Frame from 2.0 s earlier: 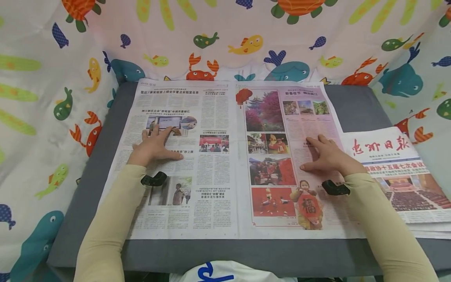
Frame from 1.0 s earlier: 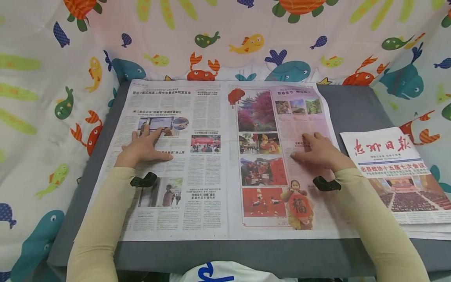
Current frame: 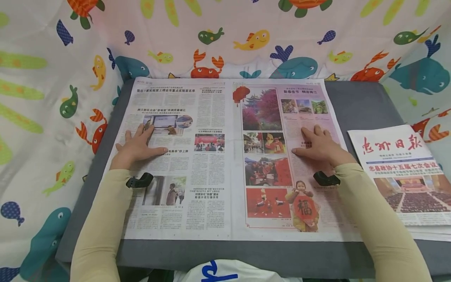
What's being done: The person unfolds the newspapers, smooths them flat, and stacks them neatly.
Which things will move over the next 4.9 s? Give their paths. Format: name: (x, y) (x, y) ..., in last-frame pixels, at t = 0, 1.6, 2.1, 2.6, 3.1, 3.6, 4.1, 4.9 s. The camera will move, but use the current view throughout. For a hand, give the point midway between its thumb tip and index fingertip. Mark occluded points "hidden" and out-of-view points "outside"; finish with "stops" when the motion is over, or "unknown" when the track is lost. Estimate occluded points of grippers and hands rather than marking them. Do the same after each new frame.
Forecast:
newspaper with red masthead and orange page: (402, 172) (412, 174) (406, 153) (397, 124) (289, 111) (238, 142) (234, 143) (234, 144)
right hand: (297, 138) (447, 183) unknown

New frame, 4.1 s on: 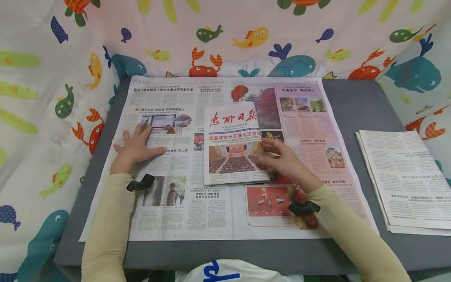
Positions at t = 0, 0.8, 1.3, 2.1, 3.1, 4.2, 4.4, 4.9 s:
newspaper with red masthead and orange page: (235, 143) (235, 143) (234, 142) (234, 143) (234, 142) (262, 140) (264, 142) (266, 143)
left hand: (160, 137) (210, 161) (207, 166) (207, 166) stops
right hand: (262, 147) (220, 167) (215, 168) (219, 162) (223, 156) (303, 141) (305, 147) (346, 149)

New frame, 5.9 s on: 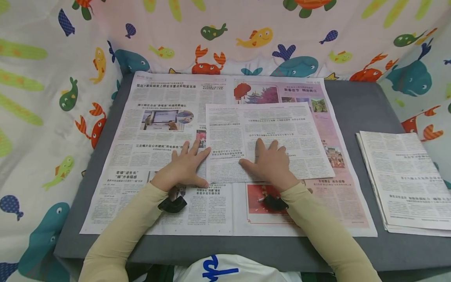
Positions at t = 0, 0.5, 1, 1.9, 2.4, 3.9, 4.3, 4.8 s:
newspaper with red masthead and orange page: (266, 141) (265, 141) (254, 142) (248, 141) (246, 137) stops
left hand: (212, 165) (211, 157) (203, 140) (212, 155) (213, 158) (213, 153) stops

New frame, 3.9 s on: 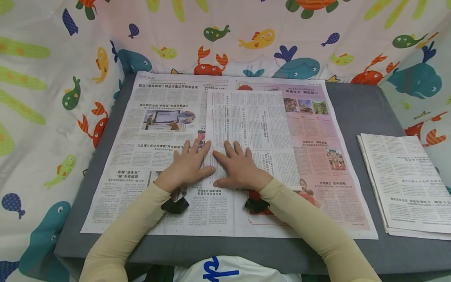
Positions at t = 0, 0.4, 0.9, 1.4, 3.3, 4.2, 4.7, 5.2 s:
newspaper with red masthead and orange page: (248, 138) (248, 138) (248, 138) (249, 138) (290, 139) (289, 143) stops
right hand: (215, 167) (220, 161) (233, 147) (252, 135) (325, 147) (366, 163) unknown

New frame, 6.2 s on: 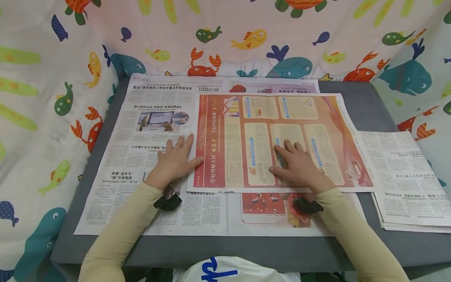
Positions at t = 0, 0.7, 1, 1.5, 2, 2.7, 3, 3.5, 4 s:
newspaper with red masthead and orange page: (275, 141) (266, 143) (265, 142) (264, 142) (261, 151) (258, 155) (263, 158) (258, 150) (258, 151)
left hand: (200, 146) (198, 144) (198, 144) (199, 147) (194, 143) (191, 140) (195, 143) (198, 144) (192, 141)
right hand: (274, 156) (264, 159) (260, 159) (253, 162) (253, 170) (238, 170) (232, 162) (227, 139) (245, 139)

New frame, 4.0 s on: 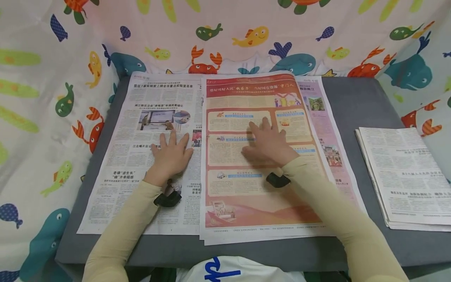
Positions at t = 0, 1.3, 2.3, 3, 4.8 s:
newspaper with red masthead and orange page: (261, 150) (256, 150) (256, 149) (256, 149) (251, 148)
left hand: (194, 141) (197, 142) (196, 151) (198, 149) (151, 143)
right hand: (247, 138) (220, 169) (215, 177) (225, 168) unknown

